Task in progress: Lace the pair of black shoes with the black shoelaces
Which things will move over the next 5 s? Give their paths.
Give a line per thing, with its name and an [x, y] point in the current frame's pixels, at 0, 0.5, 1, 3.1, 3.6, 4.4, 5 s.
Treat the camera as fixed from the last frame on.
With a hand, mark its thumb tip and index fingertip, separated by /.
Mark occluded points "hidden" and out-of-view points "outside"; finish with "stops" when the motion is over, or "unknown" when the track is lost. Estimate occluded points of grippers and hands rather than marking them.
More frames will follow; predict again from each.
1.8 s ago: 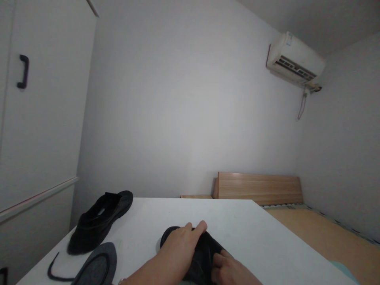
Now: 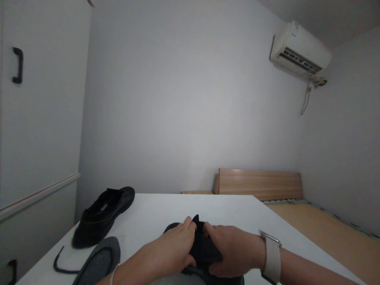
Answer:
black shoe: [203, 253] [202, 253] [204, 254] [196, 251] [192, 253] [189, 260] [187, 260]
gray insole: [99, 264] [99, 264] [99, 264] [99, 264] [99, 264] [99, 264] outside
left hand: [189, 269]/[196, 238] [189, 266]/[197, 235] [190, 264]/[197, 236] [185, 262]/[196, 236] [180, 249]/[195, 238] [150, 231]/[155, 230] outside/[114, 274]

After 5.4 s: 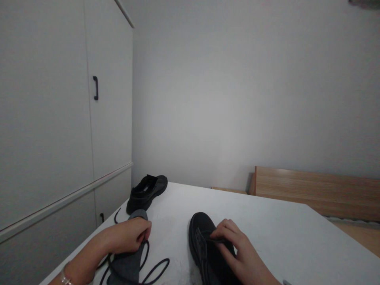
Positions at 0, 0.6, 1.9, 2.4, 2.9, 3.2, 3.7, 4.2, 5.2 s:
black shoe: [210, 253] [211, 254] [212, 244] [215, 246] [203, 247] stops
black shoelace: [156, 268] [155, 268] [205, 210] [208, 213] [207, 222] [206, 222] [205, 222] stops
gray insole: [128, 257] [128, 258] [132, 235] stops
left hand: [134, 244]/[144, 243] [139, 234]/[143, 236] [193, 201]/[194, 204] [207, 236]/[214, 240] [187, 222]/[188, 230] [186, 241]/[189, 246] [183, 240]/[189, 245] [180, 243]/[187, 247] [184, 243]/[199, 243]
right hand: [219, 242]/[211, 244] [220, 244]/[212, 245] [229, 224]/[231, 227] [223, 230]/[224, 243] [225, 233]/[221, 237] [221, 238]/[221, 248] [220, 240]/[217, 247] [219, 240]/[217, 248] [220, 242]/[212, 240]

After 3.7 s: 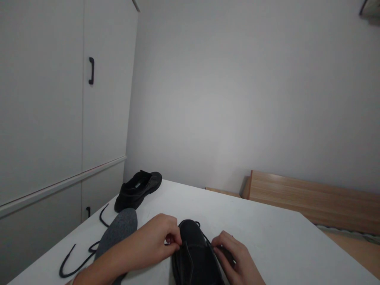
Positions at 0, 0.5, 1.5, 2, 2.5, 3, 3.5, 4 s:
black shoe: [197, 256] [196, 255] [196, 254] [196, 253] [200, 254] [199, 251] [194, 254] [193, 271]
left hand: [175, 246]/[181, 251] [171, 248]/[179, 253] [176, 248]/[193, 250] [186, 244]/[194, 250] [178, 259]/[192, 251] [189, 243]/[195, 246] [193, 242]/[196, 242] [193, 234]/[195, 227]
right hand: [215, 248]/[211, 255] [214, 248]/[211, 255] [215, 249]/[206, 247] [213, 264]/[204, 246] [229, 272]/[207, 251] [218, 254]/[207, 250] [205, 235]/[198, 239] [193, 234]/[194, 240]

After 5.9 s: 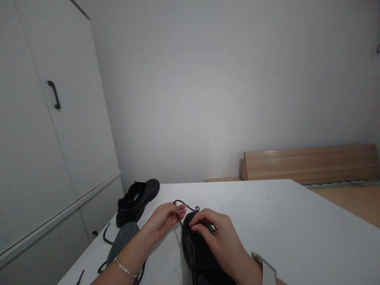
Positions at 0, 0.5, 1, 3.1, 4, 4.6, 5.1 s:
black shoe: [202, 255] [204, 252] [210, 261] [204, 241] stops
black shoelace: [188, 207] [208, 203] [205, 184] [216, 225] [204, 229] stops
left hand: [182, 209]/[179, 208] [197, 200]/[197, 194] [218, 256]/[211, 227] unknown
right hand: [194, 224]/[189, 227] [214, 178]/[213, 179] [220, 114]/[226, 107] [242, 197]/[239, 195] [218, 233]/[219, 237] stops

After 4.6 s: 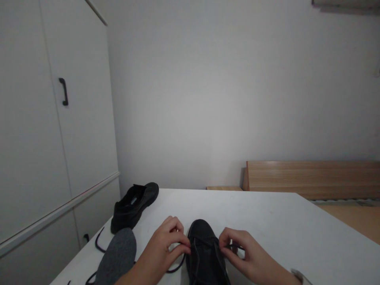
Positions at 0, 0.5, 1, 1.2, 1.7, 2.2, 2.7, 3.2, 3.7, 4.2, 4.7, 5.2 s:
black shoe: [205, 256] [204, 254] [205, 254] [205, 254] [206, 254] [205, 254] [206, 254] [207, 258] [210, 281] hidden hidden hidden
black shoelace: [204, 243] [203, 242] [204, 242] [204, 242] [205, 243] [206, 243] [206, 241] [209, 237] [214, 231] [222, 221] [211, 223] [208, 227]
left hand: [191, 246]/[190, 251] [183, 247]/[186, 255] [185, 249]/[188, 255] [183, 248]/[189, 256] [181, 254]/[194, 255] [183, 255]/[199, 251] [191, 246]/[199, 247] [194, 256]/[202, 256] [206, 247]/[209, 248] [191, 157]/[192, 164] [224, 166]/[220, 173] [220, 176]/[213, 175]
right hand: [221, 248]/[223, 255] [221, 247]/[221, 255] [222, 247]/[221, 255] [221, 247]/[221, 255] [221, 247]/[221, 253] [222, 248]/[220, 253] [222, 250]/[215, 252] [229, 264]/[210, 248] [223, 247]/[211, 248] [233, 165]/[232, 169] [218, 162]/[215, 165] [211, 177]/[210, 171]

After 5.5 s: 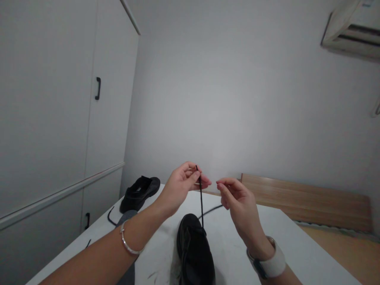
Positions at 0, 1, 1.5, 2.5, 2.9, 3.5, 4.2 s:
black shoe: [195, 253] [195, 253] [195, 253] [201, 218] [201, 220] [203, 221] [200, 223]
black shoelace: [202, 213] [205, 232] [204, 227] [198, 231] [198, 231] [201, 232] [211, 249]
left hand: [206, 172]/[201, 175] [169, 230]/[166, 234] [171, 196]/[177, 194] [182, 239]/[185, 238] [185, 237]/[192, 234] [190, 255]/[194, 241] [183, 246]/[190, 245]
right hand: [218, 184]/[217, 185] [223, 230]/[229, 241] [230, 214]/[220, 212] [207, 237]/[208, 243] [208, 238]/[204, 242] [209, 238]/[203, 241] [202, 255]/[195, 239]

